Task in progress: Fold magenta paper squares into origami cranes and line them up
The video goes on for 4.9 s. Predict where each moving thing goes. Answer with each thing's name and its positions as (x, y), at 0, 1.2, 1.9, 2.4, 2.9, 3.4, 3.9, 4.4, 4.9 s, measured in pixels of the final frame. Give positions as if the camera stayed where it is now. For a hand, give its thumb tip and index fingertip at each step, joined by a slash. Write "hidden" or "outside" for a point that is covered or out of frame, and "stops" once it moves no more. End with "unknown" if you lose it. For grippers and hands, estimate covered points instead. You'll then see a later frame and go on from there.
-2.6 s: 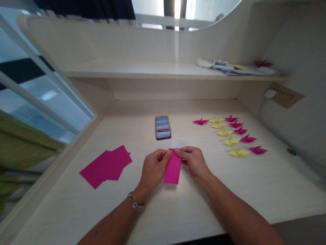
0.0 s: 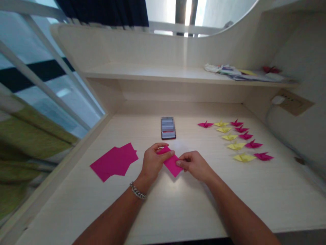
folded magenta paper: (171, 163) (173, 155) (182, 165) (173, 169) (169, 171) (169, 169) (168, 171) (171, 173) (172, 171)
left hand: (174, 152)/(168, 146) (167, 147)/(167, 149) (168, 158)/(170, 161) (175, 158)/(175, 159) (174, 159)/(176, 157) (173, 158)/(176, 157) (172, 160)/(175, 158) (174, 164)/(178, 162) (174, 164)/(178, 162)
right hand: (177, 163)/(177, 168) (184, 152)/(183, 153) (186, 153)/(186, 156) (181, 159)/(180, 161) (183, 160)/(180, 155) (183, 158)/(180, 154) (184, 161)/(181, 156) (178, 161)/(177, 161) (180, 164)/(179, 161)

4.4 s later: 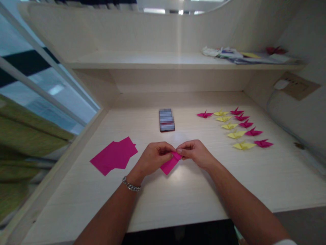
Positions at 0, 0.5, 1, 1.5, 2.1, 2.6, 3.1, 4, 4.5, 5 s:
right hand: (177, 152)/(175, 152) (178, 155)/(177, 152) (179, 155)/(176, 149) (179, 151)/(176, 146) (177, 151)/(175, 151) (178, 154)/(176, 152) (179, 154)/(176, 152) (178, 152)/(177, 154) (182, 146)/(179, 144) (178, 152)/(178, 149)

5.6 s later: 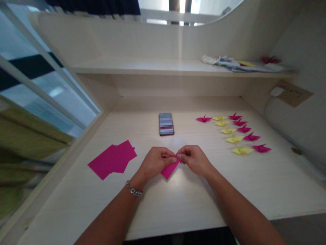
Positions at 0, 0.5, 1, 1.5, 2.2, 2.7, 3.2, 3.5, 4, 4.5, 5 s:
folded magenta paper: (170, 169) (171, 161) (171, 167) (169, 164) (170, 170) (173, 158) (170, 160) (172, 157) (174, 158) (172, 160) (172, 163)
left hand: (177, 159)/(177, 159) (169, 152)/(168, 154) (172, 158)/(175, 161) (169, 156)/(170, 159) (171, 161)/(175, 165) (172, 153)/(173, 153) (170, 150)/(170, 155) (172, 152)/(172, 145) (171, 154)/(173, 153) (170, 154)/(172, 152) (170, 157)/(174, 155)
right hand: (178, 156)/(177, 159) (181, 153)/(180, 156) (179, 158)/(176, 160) (190, 157)/(186, 159) (182, 158)/(182, 160) (185, 150)/(186, 155) (181, 150)/(181, 150) (180, 152)/(179, 151) (180, 150)/(179, 151) (180, 155)/(177, 151) (182, 153)/(178, 153)

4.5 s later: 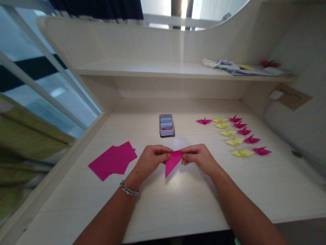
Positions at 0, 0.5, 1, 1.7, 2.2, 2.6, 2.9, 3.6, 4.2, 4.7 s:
folded magenta paper: (173, 162) (173, 164) (173, 165) (172, 164) (172, 164) (173, 157) (172, 155) stops

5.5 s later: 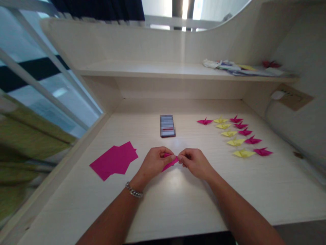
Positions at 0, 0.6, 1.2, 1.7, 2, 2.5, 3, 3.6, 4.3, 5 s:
folded magenta paper: (171, 163) (171, 161) (175, 164) (170, 156) (175, 166) (183, 160) (176, 155) (177, 153) (177, 151) (177, 150)
left hand: (176, 157)/(174, 157) (174, 153)/(176, 154) (175, 157)/(176, 160) (169, 149)/(169, 151) (175, 157)/(176, 160) (170, 159)/(172, 161) (173, 150)/(172, 148) (182, 162)/(179, 150) (180, 159)/(176, 154) (179, 157)/(177, 154)
right hand: (179, 157)/(179, 162) (181, 157)/(180, 160) (181, 159)/(178, 162) (183, 150)/(182, 153) (181, 155)/(181, 157) (188, 150)/(189, 154) (184, 147)/(182, 149) (182, 150)/(183, 144) (179, 155)/(178, 150) (179, 152)/(179, 150)

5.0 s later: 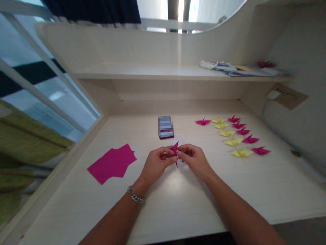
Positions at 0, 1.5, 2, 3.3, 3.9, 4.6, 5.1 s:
folded magenta paper: (175, 151) (175, 151) (178, 151) (181, 159) (180, 156) (176, 152) (175, 155)
right hand: (177, 154)/(177, 151) (177, 154)/(177, 155) (181, 156)/(177, 153) (180, 157)/(176, 153) (178, 155)/(179, 149) (180, 152)/(180, 144) (180, 151)/(177, 145)

